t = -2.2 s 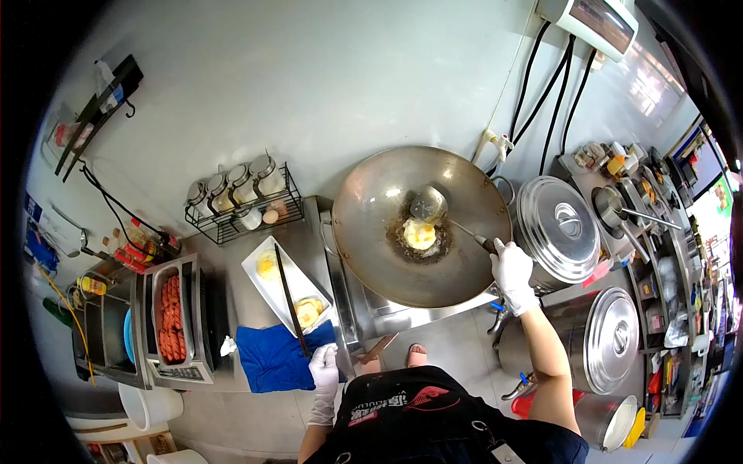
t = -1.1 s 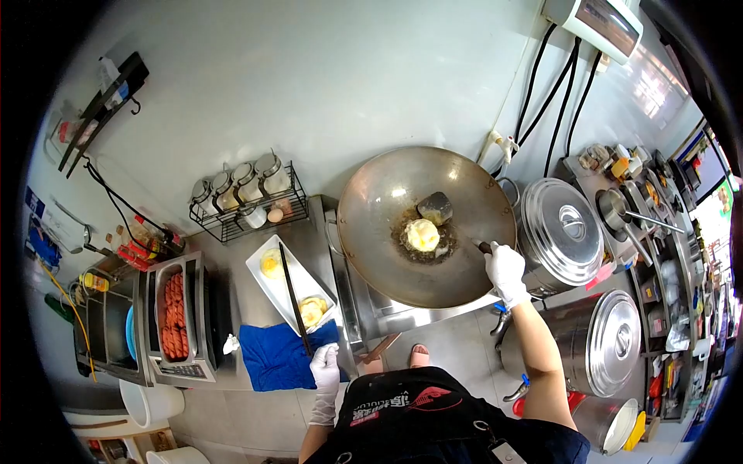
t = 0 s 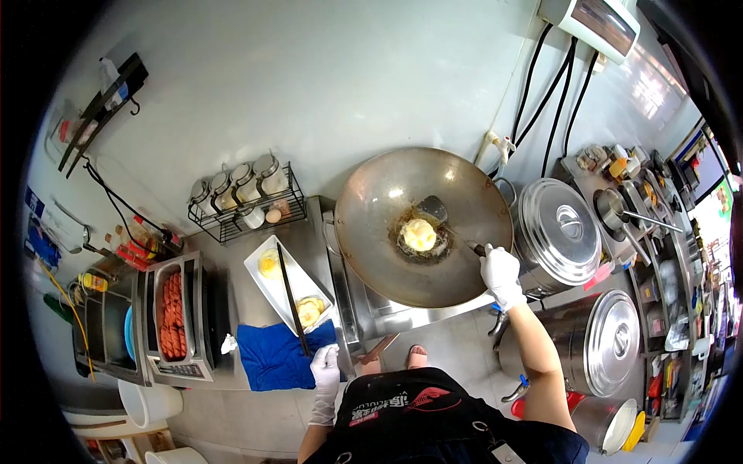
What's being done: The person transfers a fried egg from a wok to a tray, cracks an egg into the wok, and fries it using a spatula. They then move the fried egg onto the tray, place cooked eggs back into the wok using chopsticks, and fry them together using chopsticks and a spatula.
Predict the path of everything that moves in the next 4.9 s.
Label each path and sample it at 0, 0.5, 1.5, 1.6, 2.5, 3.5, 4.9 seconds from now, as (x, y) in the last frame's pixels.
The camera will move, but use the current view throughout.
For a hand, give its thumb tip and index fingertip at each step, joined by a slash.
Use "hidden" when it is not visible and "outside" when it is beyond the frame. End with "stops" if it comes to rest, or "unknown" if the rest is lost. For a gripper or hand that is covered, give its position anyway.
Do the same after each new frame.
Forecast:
metal spatula with dark handle: (455, 232) (455, 227) (468, 213) (471, 216) (450, 222) (452, 234) (490, 240)
right hand: (483, 258)/(489, 253) (490, 255)/(496, 241) (509, 250)/(517, 242) (506, 250)/(514, 241) (482, 248)/(487, 237) (481, 258)/(487, 251) (523, 291)/(532, 280)

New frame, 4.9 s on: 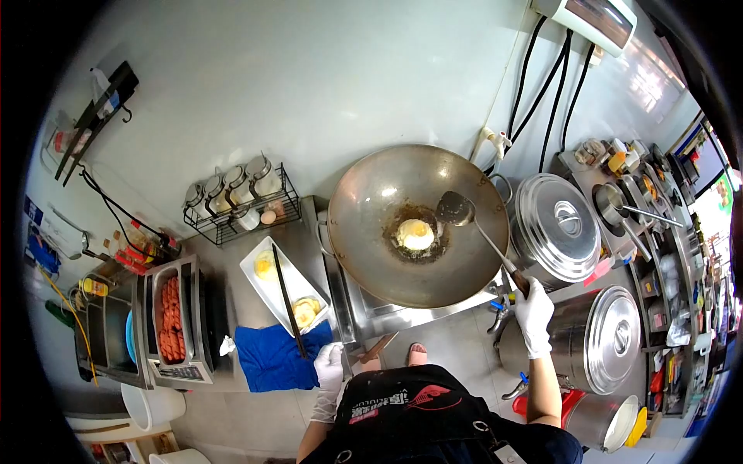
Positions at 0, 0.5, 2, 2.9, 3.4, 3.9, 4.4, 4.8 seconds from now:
metal spatula with dark handle: (485, 238) (479, 254) (471, 253) (478, 251) (472, 258) stops
left hand: (337, 347)/(340, 346) (345, 343)/(348, 341) (289, 342)/(282, 336) (290, 344)/(287, 339) stops
right hand: (519, 290)/(529, 279) (532, 304)/(534, 295) (519, 287)/(519, 270) (526, 286)/(528, 269) (522, 294)/(522, 277) (520, 294)/(519, 277) stops

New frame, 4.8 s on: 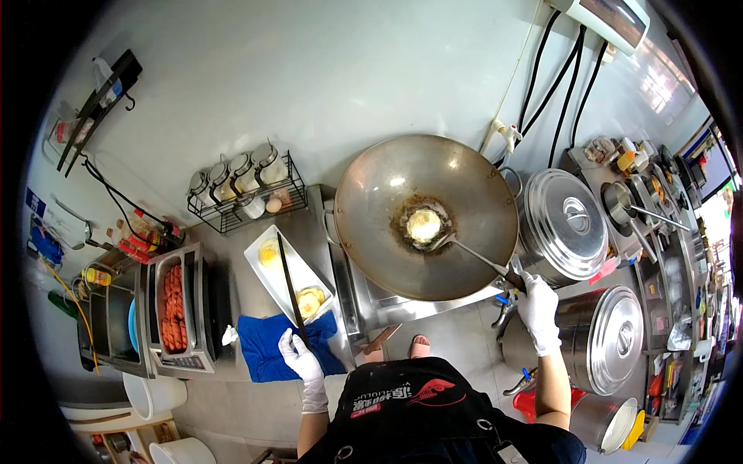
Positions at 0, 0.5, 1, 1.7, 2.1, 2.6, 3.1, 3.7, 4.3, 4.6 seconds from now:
metal spatula with dark handle: (476, 254) (474, 253) (472, 249) (446, 214) (430, 201) (416, 192) (368, 186) (377, 183) (374, 170) (366, 173)
fried egg: (424, 224) (424, 224) (424, 224) (392, 202) (375, 197) (364, 198) (355, 202) (359, 204) (354, 196) (349, 198)
left hand: (294, 336)/(291, 331) (294, 336)/(291, 331) (296, 336)/(293, 331) (291, 339)/(289, 335) (290, 340)/(286, 335) (287, 342)/(284, 337) (281, 349)/(278, 344) stops
right hand: (525, 292)/(525, 275) (520, 292)/(523, 274) (522, 283)/(523, 267) (494, 241)/(495, 223) (479, 222)/(480, 212) (463, 194)/(461, 193) (380, 172)/(380, 163) (378, 168)/(384, 161) (390, 149)/(389, 143) (376, 149)/(377, 147)

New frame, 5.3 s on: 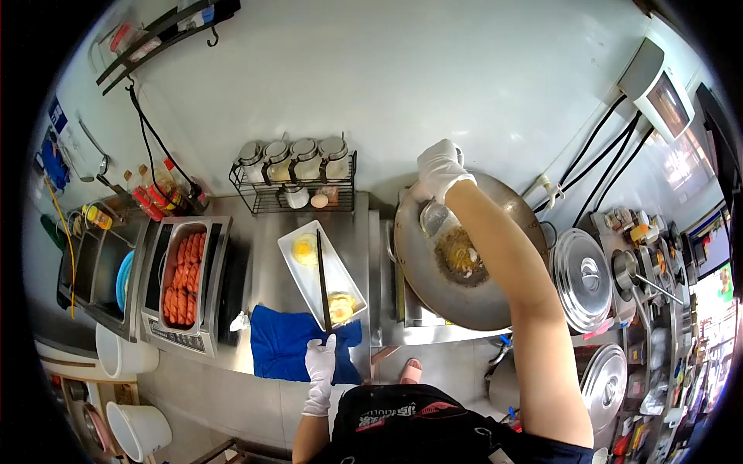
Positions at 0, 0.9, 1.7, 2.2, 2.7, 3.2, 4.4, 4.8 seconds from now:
metal spatula with dark handle: (434, 202) (443, 195) (445, 198) (438, 205) (440, 203) (438, 203) (453, 194) (468, 192)
fried egg: (428, 218) (432, 216) (434, 217) (433, 220) (434, 218) (433, 218) (440, 216) (444, 215)
pair of long dark chopsticks: (324, 290) (320, 289) (311, 289) (335, 278) (365, 282) (380, 284) (432, 272) (430, 275)
left hand: (332, 337)/(322, 343) (327, 338)/(323, 338) (314, 332)/(311, 335) (329, 337)/(337, 345) (350, 340)/(359, 336) (364, 343)/(374, 346) (426, 294)/(433, 296) (424, 294)/(432, 297)
right hand: (448, 187)/(444, 180) (456, 176)/(454, 168) (456, 180)/(454, 170) (450, 183)/(447, 177) (452, 184)/(448, 177) (448, 183)/(445, 176) (464, 177)/(465, 169) (475, 185)/(480, 177)

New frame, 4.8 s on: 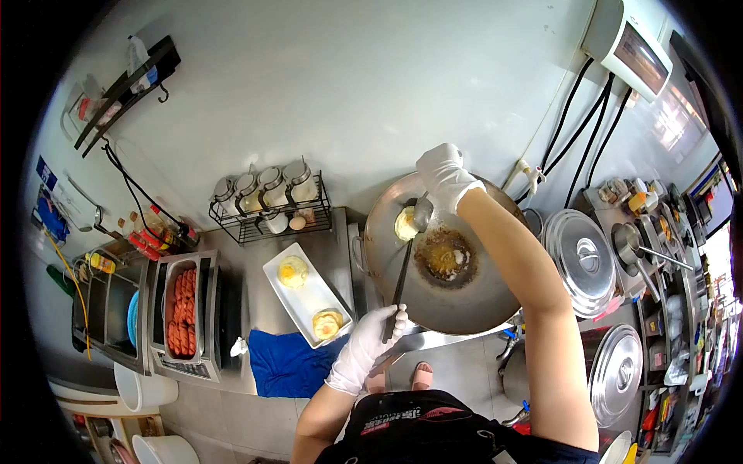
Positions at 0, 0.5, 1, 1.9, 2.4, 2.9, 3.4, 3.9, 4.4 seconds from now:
metal spatula with dark handle: (428, 195) (406, 221) (401, 217) (394, 220) (481, 207) (464, 234) (456, 227) stops
fried egg: (406, 223) (403, 232) (403, 232) (406, 231) (411, 228) (414, 234) stops
pair of long dark chopsticks: (401, 285) (399, 294) (399, 294) (397, 294) (398, 292) (391, 301) (378, 312) (377, 312) (383, 306)
left hand: (394, 306)/(402, 308) (396, 313)/(402, 317) (397, 314)/(403, 317) (395, 315)/(401, 317) (396, 311)/(403, 313) (387, 321)/(395, 327) (374, 337)/(384, 343) (372, 335)/(382, 341) (379, 331)/(387, 335)
right hand: (435, 187)/(439, 177) (407, 202)/(403, 195) (408, 198)/(408, 188) (400, 193)/(399, 186) (517, 212)/(523, 218) (502, 228)/(509, 237) (486, 212)/(497, 223) (484, 216)/(497, 227) (476, 218)/(497, 223)

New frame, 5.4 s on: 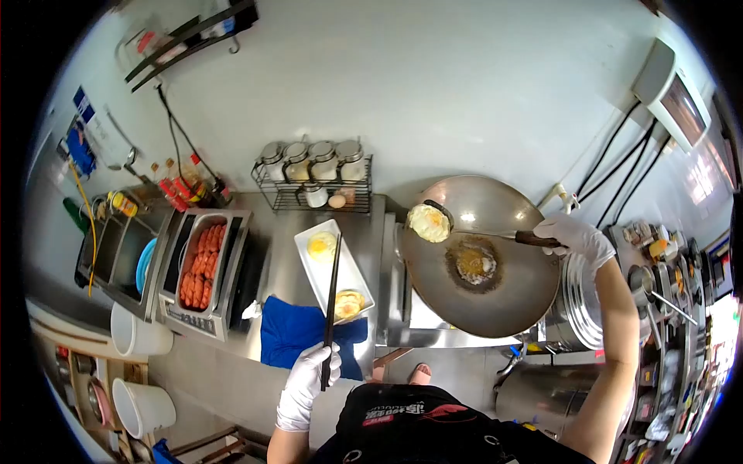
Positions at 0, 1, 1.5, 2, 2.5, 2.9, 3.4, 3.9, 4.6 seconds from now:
metal spatula with dark handle: (488, 234) (354, 237) (353, 229) (357, 213) (505, 241) (564, 290) (567, 280) stops
fried egg: (428, 223) (325, 254) stops
pair of long dark chopsticks: (331, 307) (316, 321) (316, 323) (319, 327) (326, 328) (344, 310) (369, 340) (419, 348) (420, 322)
left hand: (328, 347)/(337, 349) (318, 353)/(325, 356) (318, 353)/(327, 356) (318, 357)/(326, 360) (320, 362)/(329, 363) (336, 341)/(344, 342) (364, 358)/(372, 359) (424, 372)/(435, 376) (310, 329)/(319, 331)
right hand: (539, 231)/(546, 245) (379, 221)/(392, 226) (377, 214)/(388, 217) (382, 211)/(393, 210) (555, 284)/(558, 272) (591, 323)/(599, 312) (592, 301)/(598, 292) (415, 358)/(401, 338) (425, 321)/(421, 318)

